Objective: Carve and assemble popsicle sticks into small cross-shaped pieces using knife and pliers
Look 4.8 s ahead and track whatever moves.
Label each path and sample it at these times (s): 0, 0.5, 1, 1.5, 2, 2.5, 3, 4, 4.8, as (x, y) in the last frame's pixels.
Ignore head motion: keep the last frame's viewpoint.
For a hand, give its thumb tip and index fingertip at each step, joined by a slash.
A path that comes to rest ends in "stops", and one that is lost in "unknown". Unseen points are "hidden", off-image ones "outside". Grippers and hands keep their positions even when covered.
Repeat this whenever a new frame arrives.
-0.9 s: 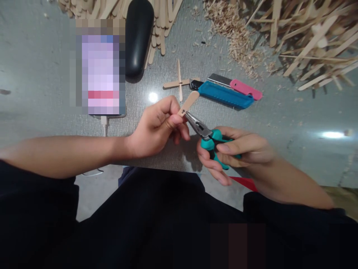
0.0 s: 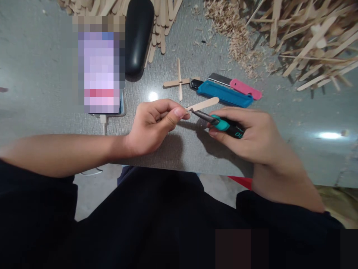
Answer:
teal-handled needle-nose pliers: (218, 123) (219, 124) (219, 118) (221, 122) (224, 127) (224, 126) (260, 104) (227, 126) (223, 125)
notched popsicle stick: (191, 108) (193, 109) (192, 108) (192, 108) (194, 115) (193, 114) (187, 99) (196, 118) (195, 114)
left hand: (198, 105)/(186, 123) (202, 109)/(187, 124) (208, 107)/(185, 125) (206, 109)/(188, 124) (210, 110)/(187, 125) (208, 111)/(184, 126) (194, 98)/(177, 119) (207, 119)/(189, 127) (208, 119)/(192, 127)
right hand: (205, 131)/(203, 127) (206, 133)/(201, 127) (212, 123)/(204, 118) (214, 128)/(210, 127) (212, 132)/(211, 133) (209, 136)/(209, 133) (230, 116)/(231, 110) (216, 134)/(212, 130) (212, 133)/(208, 129)

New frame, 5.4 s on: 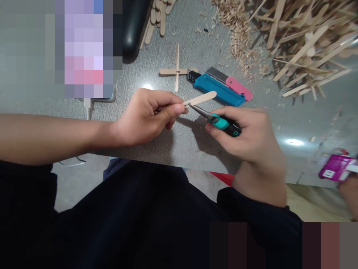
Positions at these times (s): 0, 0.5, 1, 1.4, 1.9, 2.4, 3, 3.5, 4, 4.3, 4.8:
teal-handled needle-nose pliers: (216, 120) (218, 124) (203, 130) (205, 121) (215, 117) (216, 118) (213, 119) (209, 119) (205, 114) (213, 106) (212, 110)
notched popsicle stick: (189, 102) (191, 106) (186, 95) (184, 85) (189, 100) (190, 104) (189, 105) (186, 104) (184, 92) (180, 87) (180, 90)
left hand: (195, 107)/(184, 120) (210, 107)/(181, 122) (202, 97)/(173, 112) (197, 83)/(179, 106) (191, 100)/(183, 111) (199, 107)/(184, 112) (194, 106)/(183, 110) (200, 108)/(177, 122) (201, 101)/(177, 127) (197, 97)/(181, 119) (177, 85)/(174, 105)
right hand: (206, 126)/(207, 128) (200, 130)/(206, 133) (200, 141)/(194, 150) (193, 129)/(192, 132) (201, 125)/(199, 121) (202, 128)/(199, 121) (202, 128)/(196, 124) (195, 125)/(193, 127) (195, 120)/(198, 124) (201, 112)/(205, 108) (207, 115)/(204, 107)

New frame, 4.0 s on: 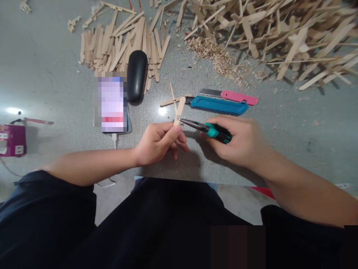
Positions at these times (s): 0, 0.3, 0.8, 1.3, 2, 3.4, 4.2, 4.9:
teal-handled needle-nose pliers: (208, 129) (214, 121) (214, 125) (206, 138) (200, 143) (204, 129) (225, 105) (232, 95)
notched popsicle stick: (178, 118) (175, 115) (176, 117) (181, 130) (180, 137) (180, 123) (167, 110) (165, 108)
left hand: (190, 124)/(182, 144) (186, 121)/(184, 138) (170, 116)/(176, 128) (173, 126)/(177, 138) (176, 128)/(172, 141) (174, 115)/(176, 121) (169, 112)/(163, 123) (168, 111)/(160, 119)
right hand: (200, 136)/(204, 138) (204, 127)/(207, 124) (210, 129)/(204, 123) (201, 143)/(200, 141) (202, 147)/(197, 145) (206, 132)/(201, 129) (218, 115)/(218, 101) (186, 106)/(186, 97)

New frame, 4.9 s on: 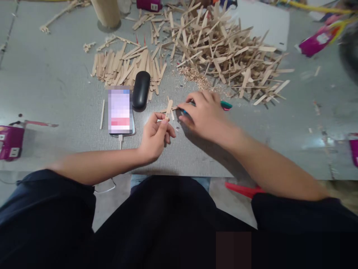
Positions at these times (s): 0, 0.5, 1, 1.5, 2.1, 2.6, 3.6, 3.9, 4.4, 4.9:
notched popsicle stick: (168, 113) (155, 112) (169, 124) (169, 115) (178, 123) (176, 123) (175, 123) (179, 124) stops
popsicle stick cross: (173, 109) (174, 105) (187, 119) (198, 103) (198, 106) (197, 111) (190, 116) (183, 121) stops
left hand: (172, 114)/(163, 122) (163, 112)/(158, 118) (185, 122)/(177, 133) (177, 116)/(172, 121) (180, 125)/(172, 128) (182, 124)/(169, 126) (183, 124)/(169, 126) (185, 124)/(171, 128) (181, 123)/(170, 127) (182, 124)/(170, 128)
right hand: (181, 114)/(180, 108) (171, 110)/(173, 111) (178, 125)/(180, 129) (188, 110)/(187, 116) (188, 119)/(192, 121) (186, 123)/(187, 126) (180, 126)/(183, 129) (177, 129)/(183, 133) (179, 126)/(178, 130) (176, 128)/(181, 133)

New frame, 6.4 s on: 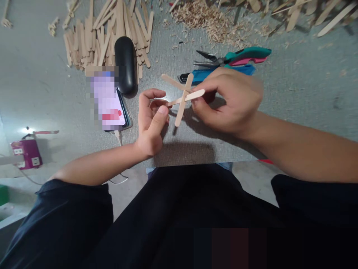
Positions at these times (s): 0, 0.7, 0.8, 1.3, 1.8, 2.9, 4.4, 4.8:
notched popsicle stick: (185, 99) (184, 107) (184, 109) (182, 109) (180, 111) stops
popsicle stick cross: (186, 91) (183, 107) (182, 110) (180, 109) (180, 110) (180, 115) (179, 114) (180, 109)
left hand: (167, 107)/(162, 96) (183, 112)/(179, 118) (181, 112)/(178, 118) (177, 114)/(177, 118) (189, 113)/(185, 123) (194, 121)/(186, 123) (186, 113)/(176, 132) (188, 99)/(167, 130)
right hand: (189, 94)/(185, 100) (180, 117)/(185, 118) (183, 119)/(181, 124) (175, 120)/(187, 119) (175, 116)/(188, 106) (172, 119)/(185, 110) (173, 121)/(184, 132) (177, 117)/(188, 119)

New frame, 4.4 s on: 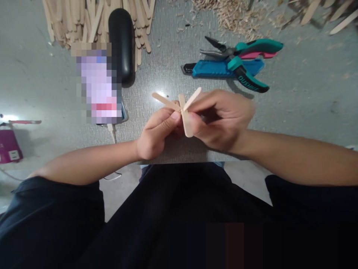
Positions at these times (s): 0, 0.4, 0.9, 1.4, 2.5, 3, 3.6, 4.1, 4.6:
notched popsicle stick: (183, 111) (182, 108) (174, 97) (178, 97) (179, 100) (177, 98) (179, 107) (177, 98) (186, 110)
popsicle stick cross: (182, 109) (183, 104) (175, 99) (179, 98) (179, 99) (178, 97) (182, 103) (181, 98) (186, 108)
left hand: (191, 108)/(176, 128) (195, 92)/(166, 126) (175, 96)/(168, 115) (173, 98)/(171, 112) (175, 101)/(170, 112) (175, 95)/(171, 111) (177, 106)/(175, 120) (175, 98)/(182, 117) (202, 109)/(182, 122)
right hand: (174, 116)/(185, 129) (179, 112)/(191, 115) (170, 106)/(186, 111) (183, 101)/(188, 111) (175, 102)/(184, 111) (179, 85)/(187, 96) (176, 104)/(184, 106) (179, 93)/(190, 103) (175, 112)/(197, 112)

